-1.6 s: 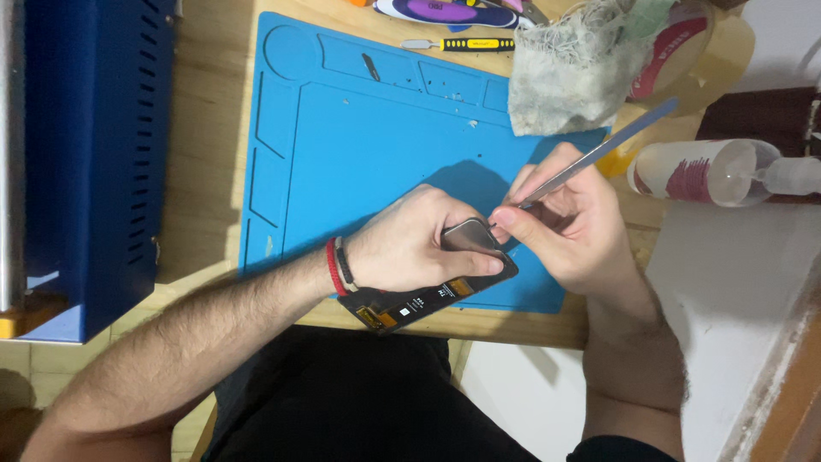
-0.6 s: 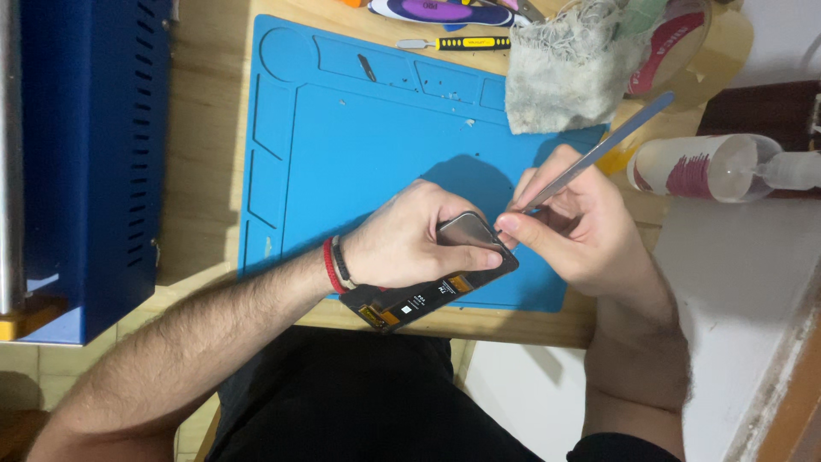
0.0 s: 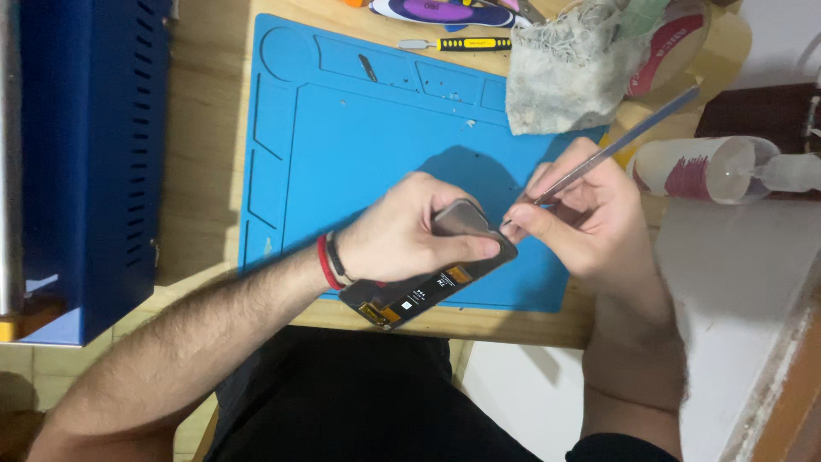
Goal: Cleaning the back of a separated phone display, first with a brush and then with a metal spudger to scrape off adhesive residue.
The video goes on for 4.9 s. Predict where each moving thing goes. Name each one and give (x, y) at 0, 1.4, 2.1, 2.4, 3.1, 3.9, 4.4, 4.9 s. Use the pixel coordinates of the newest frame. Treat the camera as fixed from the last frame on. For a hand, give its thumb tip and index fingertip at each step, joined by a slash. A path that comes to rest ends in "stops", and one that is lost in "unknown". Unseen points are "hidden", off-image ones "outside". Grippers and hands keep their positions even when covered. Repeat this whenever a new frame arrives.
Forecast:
long metal scalpel-like spudger: (599, 157) (584, 160) (583, 160) (585, 159) (578, 162) (572, 164) (573, 154) (578, 154)
left hand: (499, 248)/(459, 252) (501, 259)/(461, 261) (500, 259)/(441, 250) (499, 257)/(440, 251) (501, 262)/(459, 261) (501, 251)/(460, 254) (489, 256)/(478, 255) (494, 256)/(474, 258)
right hand: (515, 209)/(542, 198) (503, 220)/(530, 206) (499, 207)/(529, 197) (500, 204)/(530, 194) (501, 223)/(527, 208) (520, 224)/(538, 216) (503, 210)/(514, 187) (503, 205)/(516, 188)

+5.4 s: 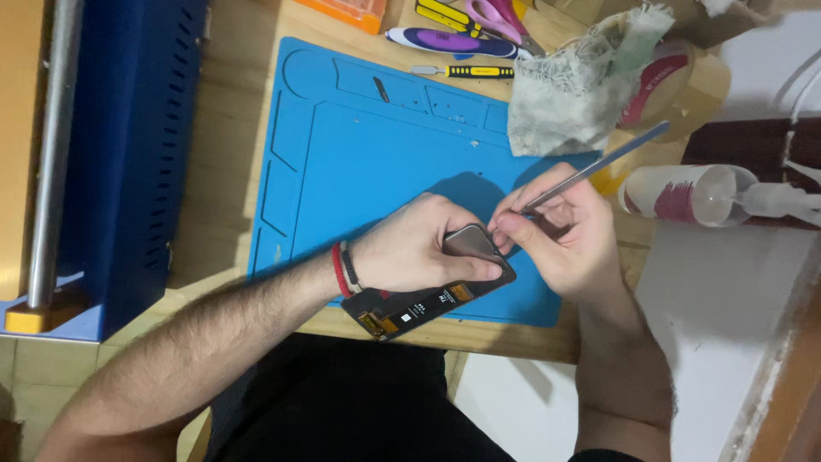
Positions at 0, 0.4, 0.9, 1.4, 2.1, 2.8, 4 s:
long metal scalpel-like spudger: (579, 177) (599, 173) (584, 183) (580, 188) (576, 181) (594, 192) (577, 189)
left hand: (493, 270)/(469, 274) (496, 278)/(481, 281) (496, 274)/(469, 281) (495, 274)/(459, 281) (496, 272)/(468, 276) (495, 276)/(472, 281) (496, 287)/(467, 288)
right hand: (497, 219)/(514, 204) (519, 211)/(536, 200) (500, 222)/(520, 212) (492, 221)/(513, 213) (499, 227)/(518, 217) (507, 224)/(523, 217) (495, 228)/(504, 230)

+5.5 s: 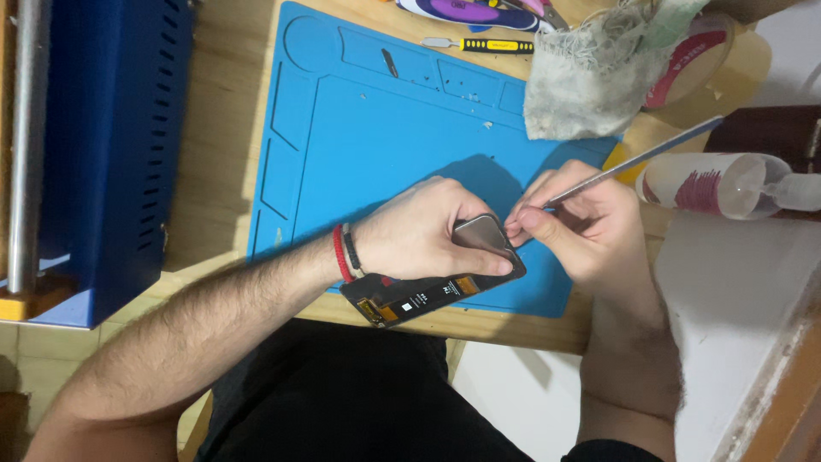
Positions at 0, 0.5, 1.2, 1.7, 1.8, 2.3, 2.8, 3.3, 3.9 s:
phone display panel: (435, 280) (434, 279) (443, 262) (458, 224) (458, 222) (461, 219) (503, 239) (502, 213) (501, 244)
long metal scalpel-like spudger: (612, 172) (607, 171) (613, 157) (659, 164) (669, 147) (658, 181) (663, 182) (659, 177) (654, 178)
left hand: (503, 264)/(491, 262) (501, 260)/(490, 259) (509, 239)/(506, 238) (502, 190)/(504, 170) (501, 181)/(502, 167) (483, 149)/(464, 177) (509, 216)/(504, 190) (482, 156)/(479, 149) (513, 218)/(498, 218)
right hand: (520, 212)/(532, 211) (517, 214)/(528, 212) (536, 210)/(545, 212) (565, 177)/(570, 177) (589, 162)/(587, 162) (574, 170)/(569, 161) (555, 192)/(581, 177) (565, 174)/(564, 175) (562, 176)/(559, 174)

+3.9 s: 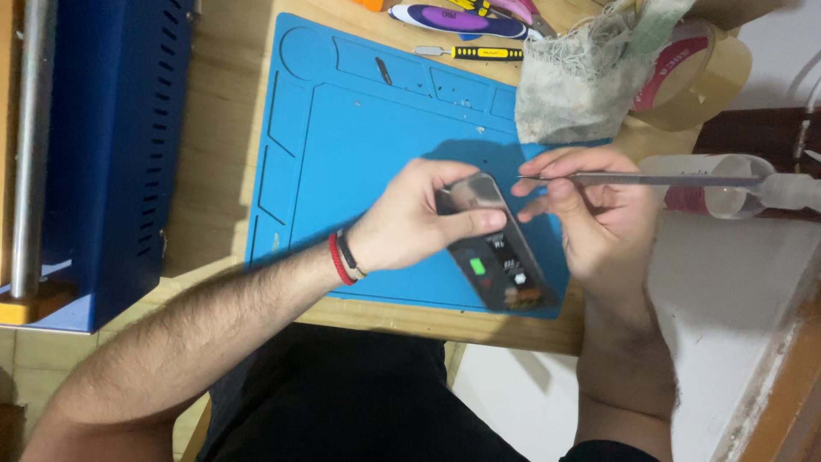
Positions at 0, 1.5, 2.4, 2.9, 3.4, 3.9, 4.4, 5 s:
phone display panel: (494, 245) (488, 267) (475, 273) (475, 275) (476, 275) (474, 276) (465, 283) (466, 284)
long metal scalpel-like spudger: (640, 178) (624, 181) (621, 174) (621, 179) (620, 180) (622, 174) (608, 170) (603, 170)
left hand: (505, 220)/(491, 220) (506, 242)/(474, 243) (501, 247)/(472, 247) (502, 250)/(475, 250) (503, 252)/(478, 253) (501, 254)/(474, 251) (495, 261)/(459, 256) (497, 262)/(464, 258)
right hand: (552, 178)/(549, 176) (526, 197)/(551, 188) (528, 194)/(554, 181) (527, 203)/(551, 190) (527, 208)/(551, 197) (530, 201)/(554, 188) (520, 207)/(542, 192) (526, 213)/(541, 199)

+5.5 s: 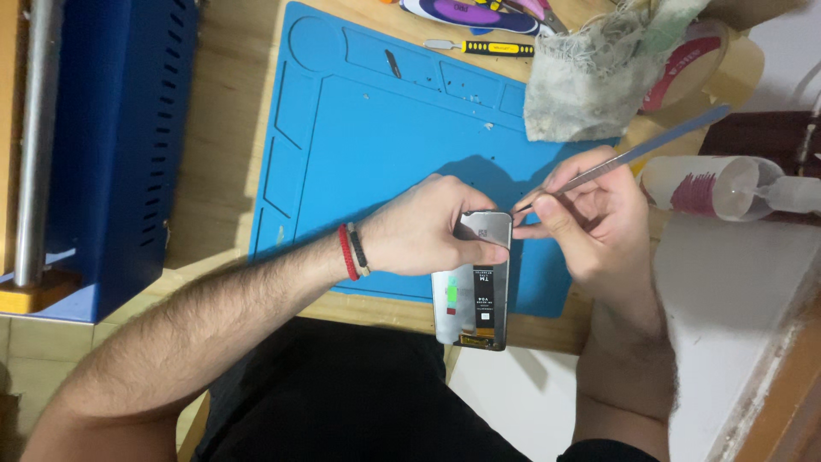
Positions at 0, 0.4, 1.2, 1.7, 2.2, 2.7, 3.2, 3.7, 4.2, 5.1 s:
phone display panel: (473, 280) (480, 273) (494, 270) (491, 271) (488, 275) (490, 272) (498, 262) (499, 256) (494, 255) (500, 248)
long metal scalpel-like spudger: (621, 159) (624, 161) (635, 164) (632, 165) (635, 169) (630, 169) (639, 177) (635, 170) (637, 171) (642, 176)
left hand: (506, 256)/(468, 252) (509, 248)/(484, 249) (515, 244)/(487, 244) (513, 245)/(491, 247) (514, 249)/(487, 249) (513, 247)/(494, 250) (515, 233)/(495, 237) (514, 226)/(493, 232) (513, 228)/(490, 232) (512, 212)/(499, 219)
right hand: (535, 201)/(554, 187) (538, 198)/(553, 185) (545, 192)/(563, 178) (538, 193)/(559, 180) (538, 200)/(558, 188) (540, 207)/(555, 196) (543, 200)/(559, 191) (541, 200)/(558, 190) (537, 200)/(557, 188) (546, 217)/(566, 208)

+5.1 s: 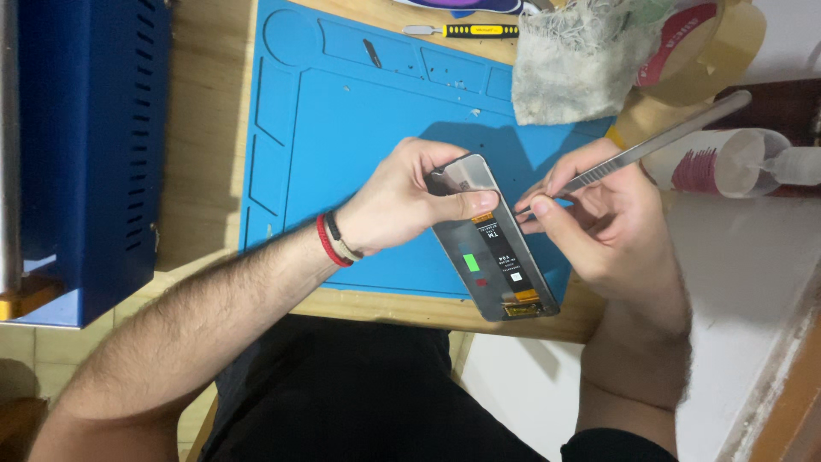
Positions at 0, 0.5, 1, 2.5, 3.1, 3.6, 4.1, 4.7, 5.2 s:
phone display panel: (489, 237) (493, 232) (481, 229) (494, 210) (457, 174) (458, 181) (458, 177) (453, 127) (474, 145)
long metal scalpel-like spudger: (631, 155) (628, 161) (623, 145) (647, 125) (605, 140) (615, 139) (617, 139) (526, 160) (529, 162)
left hand: (498, 199)/(487, 208) (496, 195)/(489, 200) (497, 198)/(484, 206) (483, 172)/(466, 114) (475, 150)/(464, 116) (487, 175)/(470, 105) (483, 160)/(465, 110) (429, 112)/(442, 91) (449, 130)/(459, 113)
right hand: (534, 203)/(554, 192) (544, 217)/(558, 209) (529, 181)/(545, 169) (549, 162)/(571, 149) (505, 179)/(540, 155) (531, 155)/(550, 147) (524, 161)/(550, 148) (453, 204)/(491, 122) (459, 180)/(471, 171)

